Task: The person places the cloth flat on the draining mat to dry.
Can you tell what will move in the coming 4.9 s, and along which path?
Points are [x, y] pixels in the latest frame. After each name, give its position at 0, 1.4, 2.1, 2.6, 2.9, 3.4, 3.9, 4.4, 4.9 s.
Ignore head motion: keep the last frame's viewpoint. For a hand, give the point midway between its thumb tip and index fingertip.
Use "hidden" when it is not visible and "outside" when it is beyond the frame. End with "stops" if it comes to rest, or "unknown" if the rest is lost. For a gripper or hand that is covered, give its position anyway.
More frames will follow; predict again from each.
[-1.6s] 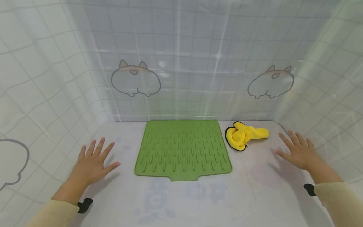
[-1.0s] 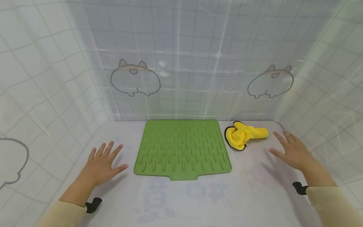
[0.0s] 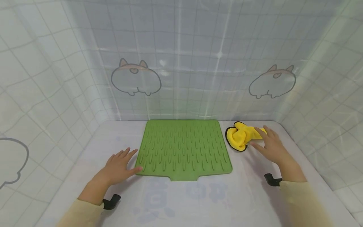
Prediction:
yellow cloth with black trim: [244, 135] [243, 135] [243, 136] [243, 137] [242, 136] [240, 135] [237, 134] [229, 133] [219, 133]
right hand: [249, 136] [240, 131] [242, 134] [245, 133] [249, 130] [249, 125] [246, 123] [237, 122] [226, 120]

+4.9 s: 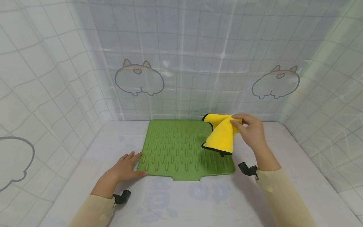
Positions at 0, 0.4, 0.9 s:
yellow cloth with black trim: [222, 133] [212, 134] [198, 140]
right hand: [228, 120] [216, 121] [199, 125]

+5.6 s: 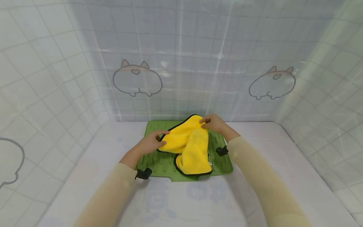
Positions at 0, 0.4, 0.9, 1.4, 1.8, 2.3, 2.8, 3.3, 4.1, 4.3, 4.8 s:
yellow cloth with black trim: [189, 143] [189, 140] [189, 141] [189, 141] [189, 142] [189, 142] [189, 142] [189, 143] [182, 146] stops
left hand: [163, 138] [160, 134] [159, 134] [157, 134] [160, 144] [167, 147] [168, 142] [160, 131] [153, 139] [154, 143] [161, 153]
right hand: [196, 125] [198, 118] [198, 123] [200, 128] [205, 133] [203, 142] [201, 148] [205, 143] [198, 145] [204, 139] [198, 140]

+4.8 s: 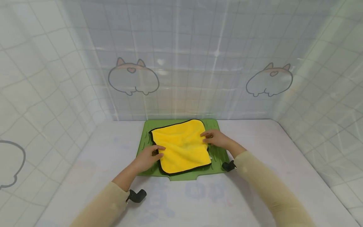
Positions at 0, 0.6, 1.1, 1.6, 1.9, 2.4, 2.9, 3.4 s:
yellow cloth with black trim: [181, 146] [174, 146] stops
left hand: [159, 153] [144, 147] [142, 152] [142, 162] [142, 162] [144, 161] [143, 156] [143, 156]
right hand: [196, 139] [192, 137] [195, 140] [198, 152] [197, 155] [203, 157] [200, 153] [197, 153]

